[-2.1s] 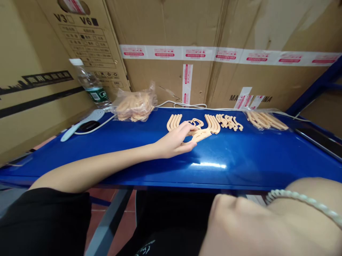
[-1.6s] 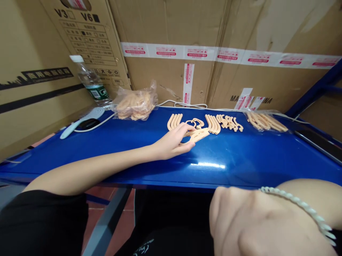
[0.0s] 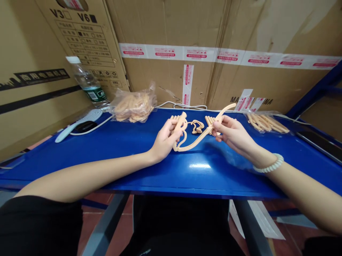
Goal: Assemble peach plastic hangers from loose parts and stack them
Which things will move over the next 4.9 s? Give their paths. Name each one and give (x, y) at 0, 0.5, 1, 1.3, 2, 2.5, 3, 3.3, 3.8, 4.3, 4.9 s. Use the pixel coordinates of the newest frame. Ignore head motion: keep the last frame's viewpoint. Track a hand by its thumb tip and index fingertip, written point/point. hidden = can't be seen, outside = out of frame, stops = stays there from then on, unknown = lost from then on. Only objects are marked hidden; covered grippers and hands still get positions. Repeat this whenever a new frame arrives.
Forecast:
peach plastic hanger arm: (178, 129) (178, 157) (178, 158) (179, 158) (176, 150) (177, 147) stops
peach plastic hanger arm: (195, 143) hidden hidden hidden (179, 154) (183, 153) stops
short peach hanger extension: (224, 111) (216, 135) (215, 140) (218, 147) (242, 98) (247, 116) hidden hidden hidden hidden hidden
left hand: (184, 131)/(182, 126) (197, 147)/(194, 147) (194, 144)/(192, 152) (194, 145)/(189, 153) (194, 137)/(193, 142) (190, 137)/(191, 135) stops
right hand: (210, 124)/(213, 126) (199, 143)/(198, 141) (201, 142)/(197, 145) (203, 145)/(196, 148) (234, 111)/(231, 101) (238, 122)/(235, 119) (228, 129)/(223, 120) (227, 131)/(223, 124) (227, 132)/(221, 124) (230, 126)/(227, 123) (229, 125)/(226, 121)

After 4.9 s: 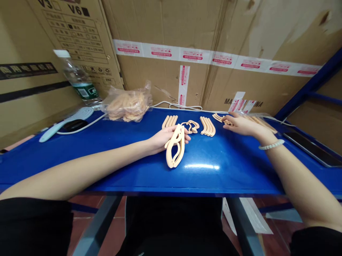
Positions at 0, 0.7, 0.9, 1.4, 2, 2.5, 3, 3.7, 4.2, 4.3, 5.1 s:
peach plastic hanger arm: (173, 146) (176, 145) (178, 143) (180, 140) (176, 135) (179, 139) stops
peach plastic hanger hook: hidden hidden hidden hidden (183, 140) (187, 143) (187, 143) (187, 143) (188, 143) (188, 142) (191, 155)
peach plastic hanger arm: (180, 151) (180, 142) (183, 139) (191, 144) (201, 136) (222, 124) (216, 127) (212, 123) stops
left hand: (186, 135)/(187, 134) (182, 122)/(189, 133) (189, 138)/(190, 140) (190, 135)/(188, 140) (186, 128)/(182, 136) (189, 132)/(184, 139) (189, 133)/(184, 138) (189, 133)/(185, 139) (190, 132)/(190, 138) (189, 132)/(191, 136) (187, 133)/(187, 135)
right hand: (223, 126)/(220, 121) (186, 159)/(183, 162) (185, 159)/(186, 160) (187, 152)/(190, 154) (191, 147)/(196, 153) (219, 126)/(219, 127) (224, 131)/(215, 132) (201, 151)/(198, 131) (198, 139)/(196, 121) (196, 142)/(190, 126) (197, 142)/(189, 131)

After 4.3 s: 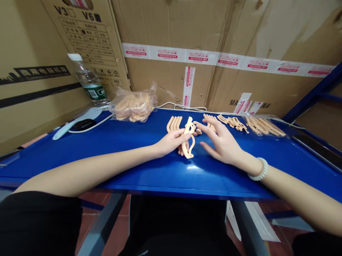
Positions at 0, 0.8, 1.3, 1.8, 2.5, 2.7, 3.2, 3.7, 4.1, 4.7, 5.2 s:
peach plastic hanger arm: (185, 139) (183, 139) (186, 137) (188, 147) (178, 145) (179, 145) (179, 150) (180, 147) (182, 142) (182, 137) (183, 146)
peach plastic hanger hook: (193, 144) (196, 157) (186, 152) (183, 154) (178, 157) (178, 154) (193, 153) (195, 146) (200, 142) (202, 144) (200, 147)
short peach hanger extension: hidden (193, 125) (199, 134) (199, 147) (204, 140) (229, 127) (241, 120) hidden hidden hidden hidden
left hand: (194, 133)/(196, 137) (192, 134)/(192, 136) (189, 139)/(194, 132) (189, 145)/(184, 147) (189, 137)/(188, 143) (189, 133)/(191, 142) (188, 131)/(186, 134) (185, 129)/(181, 131) (181, 126)/(174, 121) (194, 150)/(193, 148) (192, 150)/(189, 154)
right hand: (201, 143)/(195, 128) (202, 143)/(195, 132) (202, 138)/(198, 141) (196, 147)/(196, 156) (203, 142)/(204, 148) (229, 110)/(226, 118) (236, 118)/(231, 121) (204, 146)/(196, 140) (196, 154)/(194, 151) (195, 156)/(196, 150) (194, 162)/(197, 154)

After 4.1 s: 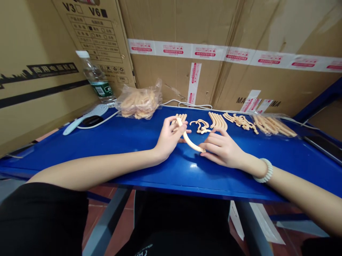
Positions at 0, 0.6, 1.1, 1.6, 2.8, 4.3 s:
peach plastic hanger arm: (188, 140) (187, 135) (188, 145) (190, 144) (159, 131) (175, 114)
peach plastic hanger hook: (206, 141) (208, 143) (206, 146) (207, 144) (215, 127) (198, 116)
left hand: (187, 124)/(179, 119) (199, 149)/(199, 146) (197, 148)/(194, 152) (198, 148)/(196, 152) (166, 137)/(159, 130) (192, 135)/(190, 121)
right hand: (201, 152)/(199, 150) (201, 154)/(201, 148) (199, 161)/(202, 153) (200, 161)/(202, 154) (212, 129)/(210, 130) (197, 124)/(194, 122)

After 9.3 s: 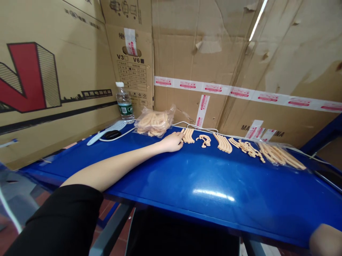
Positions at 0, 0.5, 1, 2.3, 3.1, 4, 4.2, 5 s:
peach plastic hanger arm: (181, 135) (182, 135) (181, 135) (196, 144) (206, 148) (189, 147) stops
peach plastic hanger hook: (206, 140) (206, 140) (206, 140) (210, 147) (210, 150) stops
left hand: (181, 142)/(184, 139) (181, 143)/(184, 139) (182, 141)/(182, 141) (203, 155)/(194, 154) (199, 152)/(199, 142) (202, 157)/(195, 155) stops

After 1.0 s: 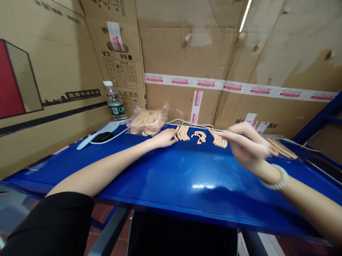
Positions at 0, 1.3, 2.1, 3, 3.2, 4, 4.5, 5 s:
peach plastic hanger arm: (176, 133) (190, 140) (201, 144) (183, 144) stops
peach plastic hanger hook: (202, 137) (205, 143) (204, 146) (203, 147) (202, 147) (204, 146) stops
left hand: (177, 139)/(177, 139) (198, 151)/(189, 151) (194, 149)/(194, 139) (196, 154)/(190, 152) stops

